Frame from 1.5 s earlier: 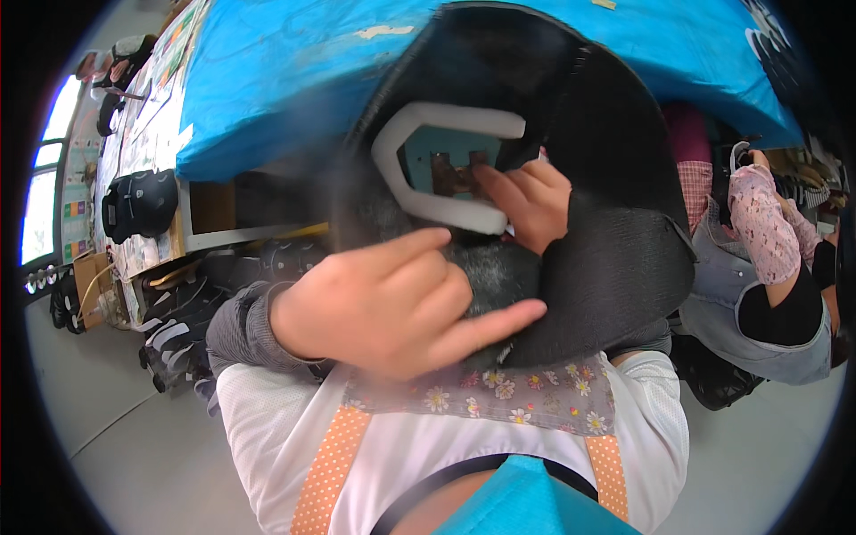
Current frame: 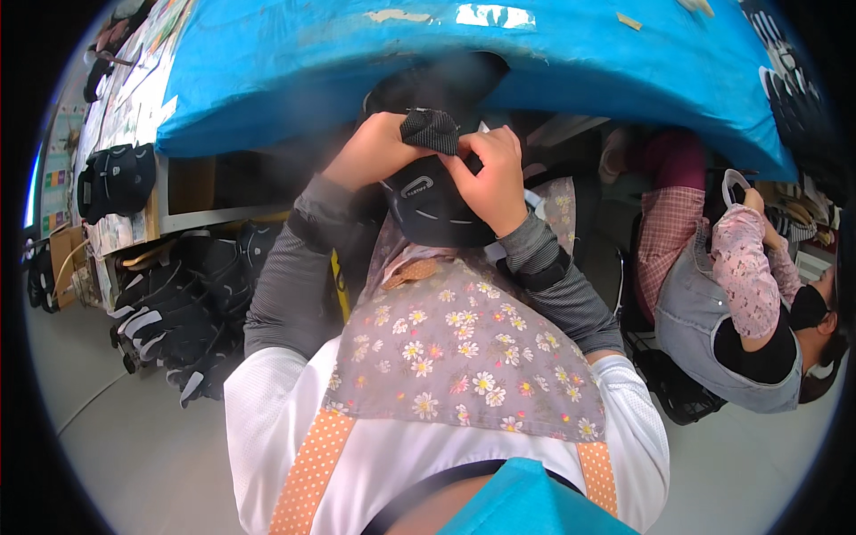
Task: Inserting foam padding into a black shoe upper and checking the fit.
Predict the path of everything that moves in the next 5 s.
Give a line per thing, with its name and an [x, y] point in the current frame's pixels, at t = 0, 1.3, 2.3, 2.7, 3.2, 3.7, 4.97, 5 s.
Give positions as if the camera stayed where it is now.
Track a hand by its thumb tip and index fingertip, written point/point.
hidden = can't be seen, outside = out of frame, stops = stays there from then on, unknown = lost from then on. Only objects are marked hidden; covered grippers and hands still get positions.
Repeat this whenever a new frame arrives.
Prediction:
black shoe upper: [436, 154] [449, 183] [457, 196] [451, 193] stops
left hand: [434, 143]/[429, 129] [440, 137]/[438, 148] [437, 145]/[442, 153] [437, 147]/[437, 153] [435, 141]/[437, 145] [444, 133]/[442, 148] [444, 135]/[437, 138] [445, 136]/[438, 140]
right hand: [449, 151]/[462, 149] [443, 134]/[451, 154] [441, 141]/[452, 158] [441, 144]/[450, 158] [445, 133]/[445, 144] stops

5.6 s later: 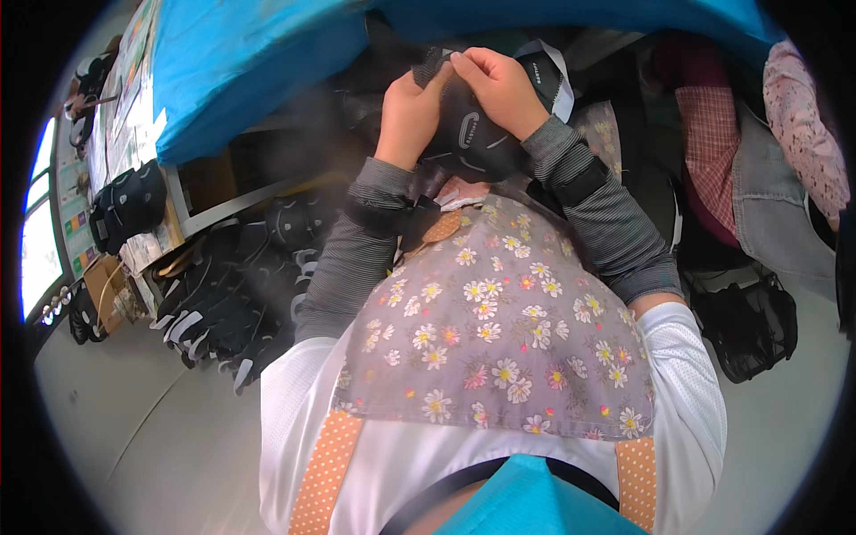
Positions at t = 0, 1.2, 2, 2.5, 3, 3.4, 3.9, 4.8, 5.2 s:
black shoe upper: [465, 123] [474, 114] [474, 90] [459, 89] [454, 103] [444, 102] [437, 108] [432, 103] [440, 94]
left hand: [449, 65]/[448, 69] [438, 74]/[440, 71] [426, 74]/[436, 69] [380, 91]/[387, 88] [358, 105]/[336, 99] [363, 147]/[382, 137] [340, 138]/[343, 133] [387, 176]/[370, 163] [401, 112]/[398, 102]
right hand: [456, 58]/[458, 68] [443, 67]/[447, 67] [553, 91]/[567, 72] [500, 129]/[476, 110] [494, 131]/[473, 112] [506, 121]/[483, 104] [503, 128]/[476, 110] [501, 132]/[479, 117] [486, 135]/[463, 117]

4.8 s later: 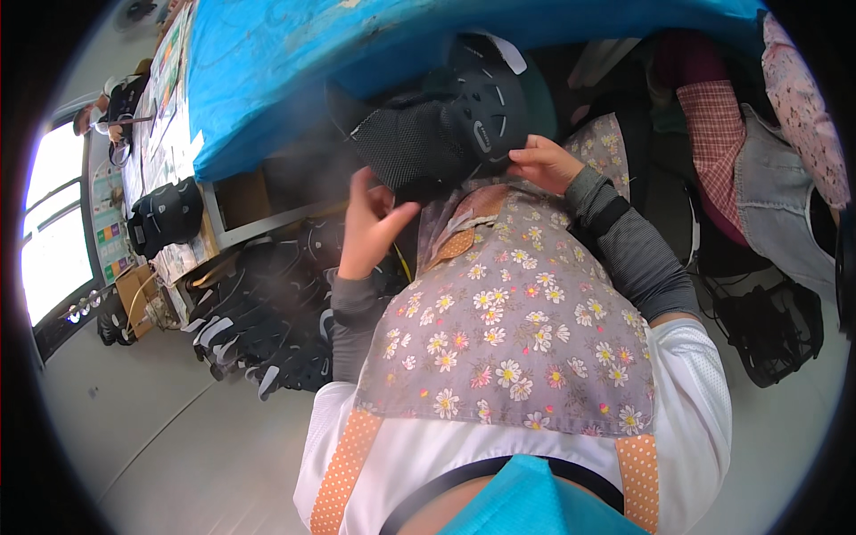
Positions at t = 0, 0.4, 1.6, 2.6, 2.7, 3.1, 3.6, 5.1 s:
black shoe upper: [444, 127] [447, 117] [474, 121] [477, 117] [471, 122] [474, 128] [473, 123] [477, 121]
left hand: [406, 194]/[390, 182] [411, 134]/[409, 126] [454, 57]/[434, 66] [447, 49]/[427, 70] [439, 60]/[423, 76] [442, 80]/[449, 65] [440, 58]/[424, 79] [444, 46]/[425, 73]
right hand: [508, 150]/[488, 138] [492, 152]/[473, 137] [508, 134]/[479, 129] [498, 139]/[477, 119] [494, 143]/[473, 123] [495, 147]/[470, 130] [499, 145]/[476, 123] [501, 142]/[481, 123]

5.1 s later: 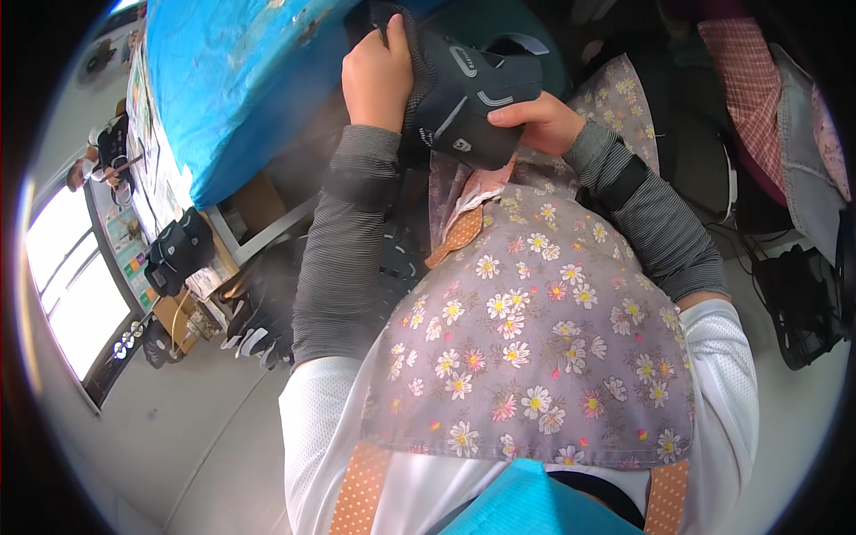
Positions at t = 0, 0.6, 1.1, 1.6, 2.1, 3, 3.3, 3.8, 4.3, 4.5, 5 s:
black shoe upper: [461, 91] [464, 90] [438, 94] [437, 96] [431, 96] [449, 93] [446, 90] [461, 90] stops
left hand: [399, 13]/[390, 46] [409, 27]/[407, 40] [366, 49]/[377, 74] [357, 97]/[385, 97] [366, 91]/[363, 88] [396, 32]/[379, 57] [384, 43]/[391, 10] [401, 44]/[400, 18] [406, 50]/[407, 19] [406, 47]/[405, 16] [403, 47]/[398, 19]
right hand: [493, 113]/[466, 92] [524, 72]/[478, 75] [487, 124]/[469, 98] [488, 99]/[468, 84] [474, 103]/[455, 88] [480, 94]/[458, 82] [473, 91]/[453, 79] [484, 100]/[465, 87] stops

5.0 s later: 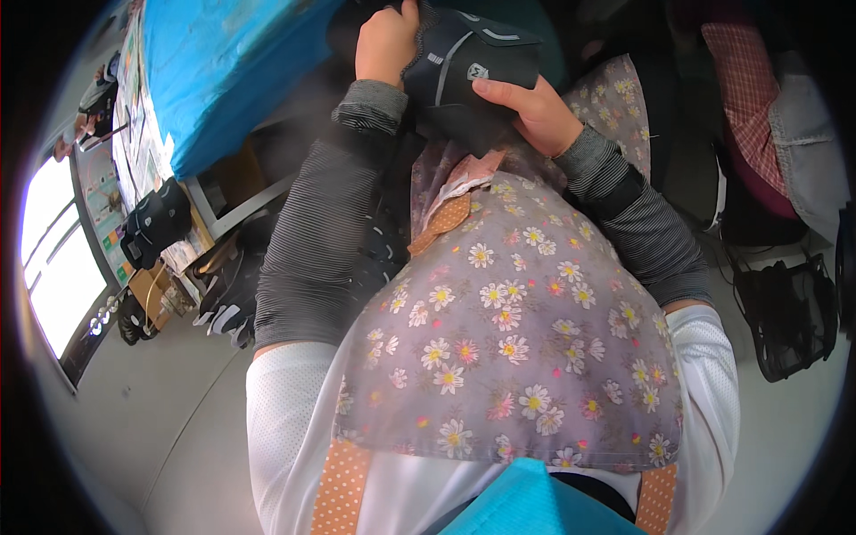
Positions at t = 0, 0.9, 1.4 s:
black shoe upper: [461, 72] [441, 62] [437, 68]
left hand: [406, 22]/outside [330, 24]/[373, 33] [348, 56]/[344, 59]
right hand: [478, 84]/[461, 68] [488, 84]/[478, 62] [491, 106]/[482, 80]

